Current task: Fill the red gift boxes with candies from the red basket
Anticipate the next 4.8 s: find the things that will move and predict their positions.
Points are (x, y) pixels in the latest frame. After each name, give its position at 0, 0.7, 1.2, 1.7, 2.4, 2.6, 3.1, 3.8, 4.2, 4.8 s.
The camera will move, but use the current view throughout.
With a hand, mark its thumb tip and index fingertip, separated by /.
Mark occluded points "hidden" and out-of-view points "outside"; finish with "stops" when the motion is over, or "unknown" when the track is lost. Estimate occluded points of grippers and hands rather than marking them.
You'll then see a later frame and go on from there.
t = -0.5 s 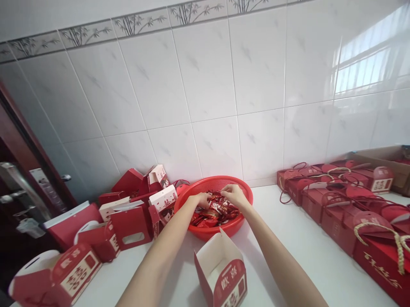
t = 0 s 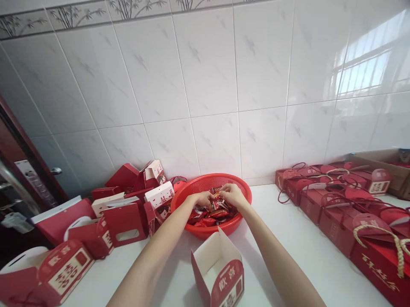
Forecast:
bunch of small wrapped candies: (218, 194) (223, 192) (225, 187) (227, 186) (227, 188) (227, 188) (226, 186) (230, 186) stops
left hand: (211, 213)/(214, 207) (221, 195)/(218, 197) (216, 196)/(219, 195) (215, 211)/(221, 205) (220, 211)/(222, 203) (219, 201)/(222, 192) (221, 193)/(224, 186) (222, 210)/(224, 200) (218, 203)/(223, 192) (214, 198)/(215, 193)
right hand: (220, 194)/(219, 193) (219, 197)/(218, 195) (223, 187)/(228, 188) (224, 188)/(227, 188) (224, 184)/(225, 186) (225, 183)/(227, 185) (225, 182)/(227, 184) (229, 181)/(233, 181) (230, 181)/(233, 181) (230, 185)/(232, 179)

